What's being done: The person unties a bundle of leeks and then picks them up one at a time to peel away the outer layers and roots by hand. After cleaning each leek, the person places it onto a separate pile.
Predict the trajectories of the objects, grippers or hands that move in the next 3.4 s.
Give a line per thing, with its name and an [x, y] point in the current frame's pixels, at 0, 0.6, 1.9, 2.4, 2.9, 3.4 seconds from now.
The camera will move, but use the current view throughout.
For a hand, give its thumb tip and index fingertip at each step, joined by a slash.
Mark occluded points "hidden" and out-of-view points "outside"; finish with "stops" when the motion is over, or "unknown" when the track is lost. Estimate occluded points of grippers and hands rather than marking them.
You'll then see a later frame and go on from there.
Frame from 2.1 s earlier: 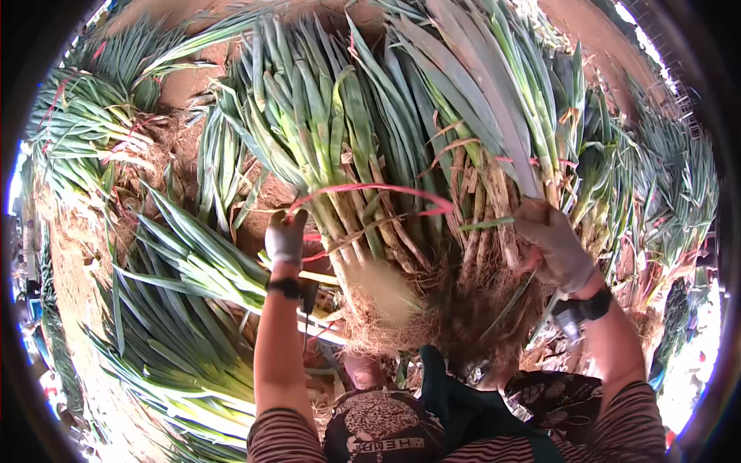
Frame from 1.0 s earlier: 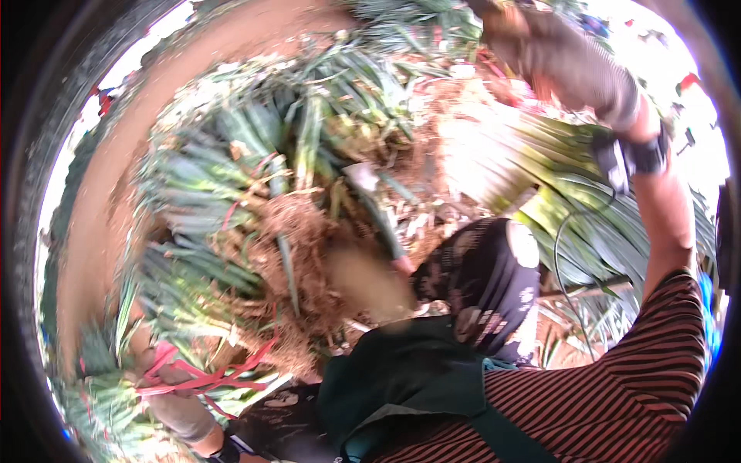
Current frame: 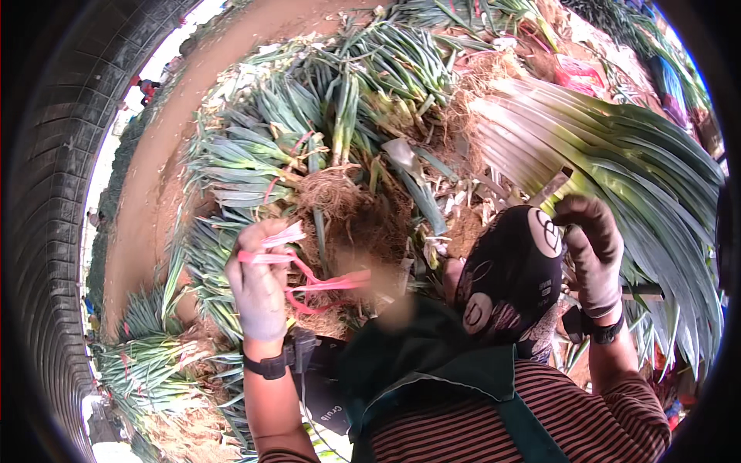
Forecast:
red plastic tie string: [307, 278] [306, 241] [375, 190] [284, 219] [312, 443] hidden
left hand: [252, 240]/[273, 231] [185, 261]/[197, 241] [352, 250]/[306, 202] [181, 313]/[182, 311] outside outside
right hand: [562, 244]/[564, 208] [409, 247]/[394, 240] [402, 192]/[391, 185] outside [472, 36]/outside [337, 147]/[322, 86]

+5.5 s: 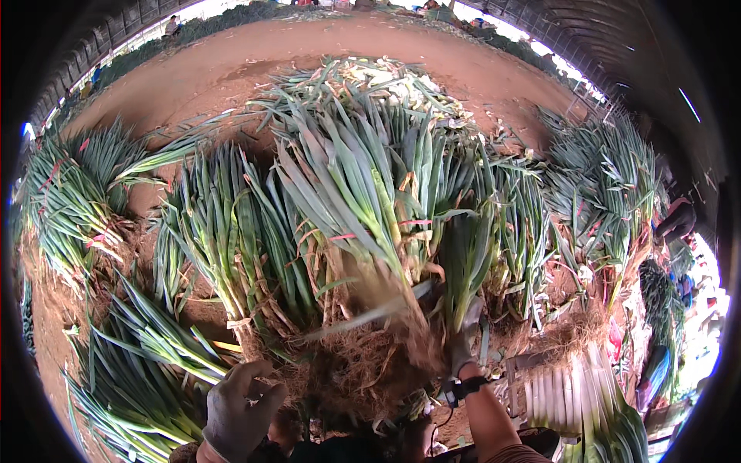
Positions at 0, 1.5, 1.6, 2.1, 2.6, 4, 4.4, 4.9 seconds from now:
bundle of leeks: [350, 226] [349, 222] [346, 223] [367, 305] [409, 330] [440, 261] [399, 290] [402, 286]
red plastic tie string: [343, 237] [343, 237] [343, 237] [421, 296] hidden [438, 311] [392, 312] [398, 300]
left hand: [281, 393]/[270, 370] [321, 415]/[304, 391] [319, 414]/[303, 389] [346, 400]/[332, 381] [396, 354]/[400, 351] [326, 351]/[321, 338] [375, 337]/[374, 323] [405, 329]/[386, 318]
right hand: [442, 338]/[443, 336] [383, 270]/[385, 270] [379, 276]/[384, 272] [431, 382]/[426, 377] [433, 424]/[430, 409] [369, 327]/[369, 314] [305, 374]/[301, 367] [293, 430]/[284, 420]

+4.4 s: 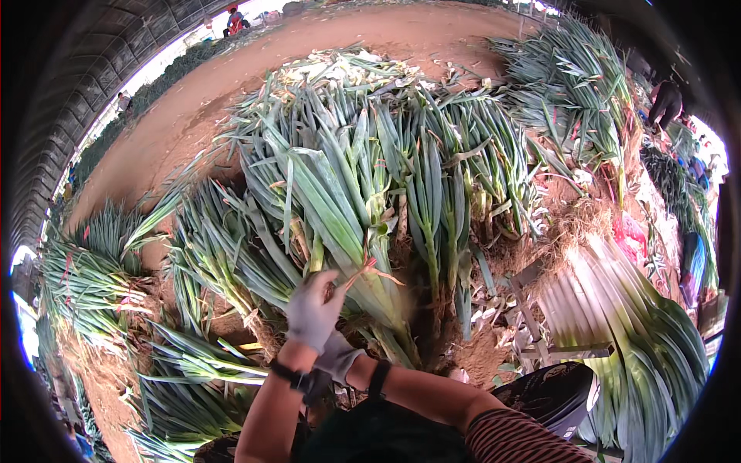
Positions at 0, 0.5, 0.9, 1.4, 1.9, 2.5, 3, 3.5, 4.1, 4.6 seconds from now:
long knife: hidden hidden hidden hidden hidden [521, 428] [473, 345] [378, 297] [419, 253] [499, 295]
bundle of leeks: [345, 237] [347, 233] [343, 243] [346, 246] [370, 289] [334, 276] [342, 270] [334, 263] [366, 255] [366, 255]
red plastic tie string: [370, 266] [366, 251] [359, 249] [338, 260] [311, 245] [313, 261] [327, 253] [315, 250] [163, 272] [87, 354]
left hand: [341, 287]/[335, 274] [382, 277]/[364, 273] [360, 264]/[351, 269] [336, 266]/[334, 272] [305, 235]/[311, 239] [298, 262]/[308, 267] [314, 247]/[323, 255] [319, 251]/[326, 259] [75, 237]/[103, 257] unknown
right hand: [307, 346]/[303, 341] [302, 399]/[293, 392] [391, 388]/[384, 378] [600, 408]/[582, 400] [501, 431]/[500, 432] [492, 448]/[489, 448] [506, 414]/[501, 418] [431, 332]/[428, 346] [470, 328]/[465, 322] [510, 356]/[496, 364]

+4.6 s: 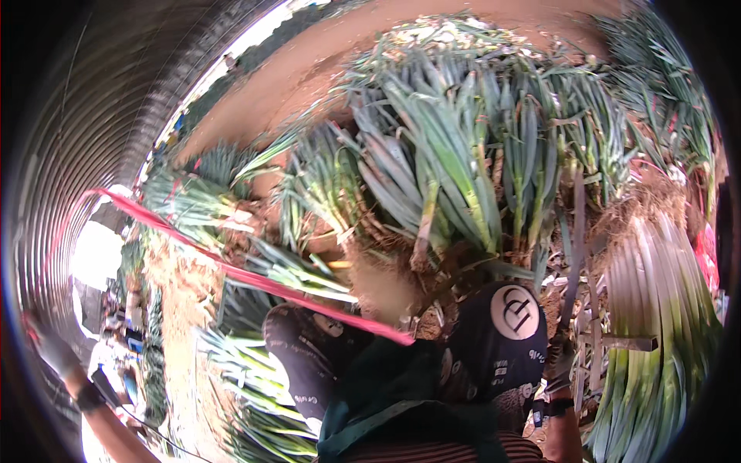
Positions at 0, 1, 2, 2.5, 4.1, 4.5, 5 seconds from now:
bundle of leeks: [452, 168] [452, 168] [452, 168] [442, 175] [418, 191] stops
leek with long white stalk: hidden hidden hidden [461, 194] [344, 233] [385, 248] [385, 264]
right hand: [569, 335]/[553, 338] [558, 378]/[549, 377] [643, 299]/[641, 290] [447, 271]/[465, 273] [453, 319]/[453, 315] [399, 294]/[413, 275] [422, 313]/[424, 309]

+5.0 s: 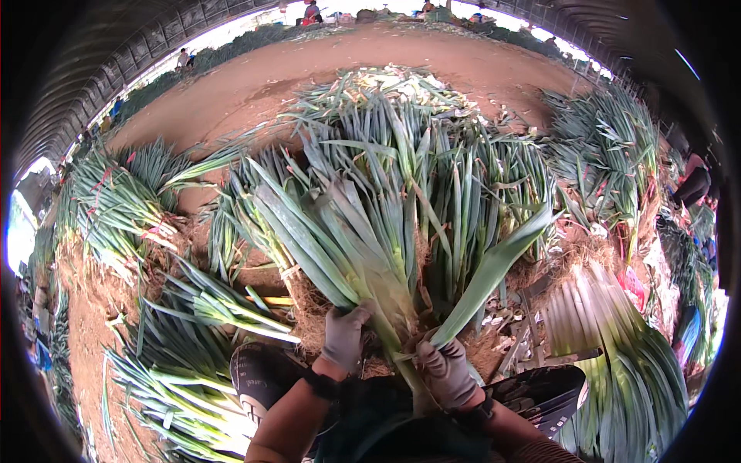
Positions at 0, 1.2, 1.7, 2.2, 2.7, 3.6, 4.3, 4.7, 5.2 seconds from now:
leek with long white stalk: [368, 303] [307, 284] [309, 274] [325, 255] [348, 238] [318, 259] [316, 268] [313, 266] [258, 310]
left hand: [366, 306]/[369, 305] [304, 294]/[309, 269] [312, 289]/[315, 278] [363, 326]/[356, 317] [331, 332]/[339, 327] [372, 337]/[374, 335] [399, 374]/[398, 374] [304, 333]/[307, 317] [235, 281]/[259, 276]
right hand: [422, 347]/[417, 344] [366, 320]/[372, 297] [373, 370]/[375, 357] [387, 334]/[402, 320] [405, 343]/[408, 321] [422, 356]/[408, 353] [423, 348]/[423, 338] [435, 351]/[417, 332] [362, 374]/[366, 319]

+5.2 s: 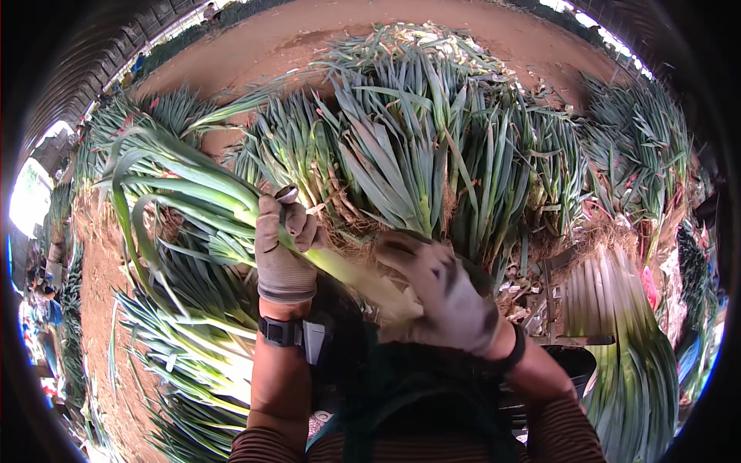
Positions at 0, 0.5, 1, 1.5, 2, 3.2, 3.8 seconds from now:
leek with long white stalk: [284, 231] [272, 266] [281, 265] [252, 260] [252, 292] [237, 299] [252, 313]
left hand: [262, 200]/[289, 198] [232, 222]/[258, 222] [249, 218]/[266, 222] [221, 230]/[232, 239] [264, 293]/[253, 273] [229, 296]/[223, 284] [219, 299]/[225, 302]
right hand: [385, 315]/[398, 252] [409, 378]/[399, 368] [462, 392]/[447, 391] [528, 385]/[523, 361] [373, 314]/[370, 280] [447, 314]/[453, 285] [401, 322]/[404, 301]

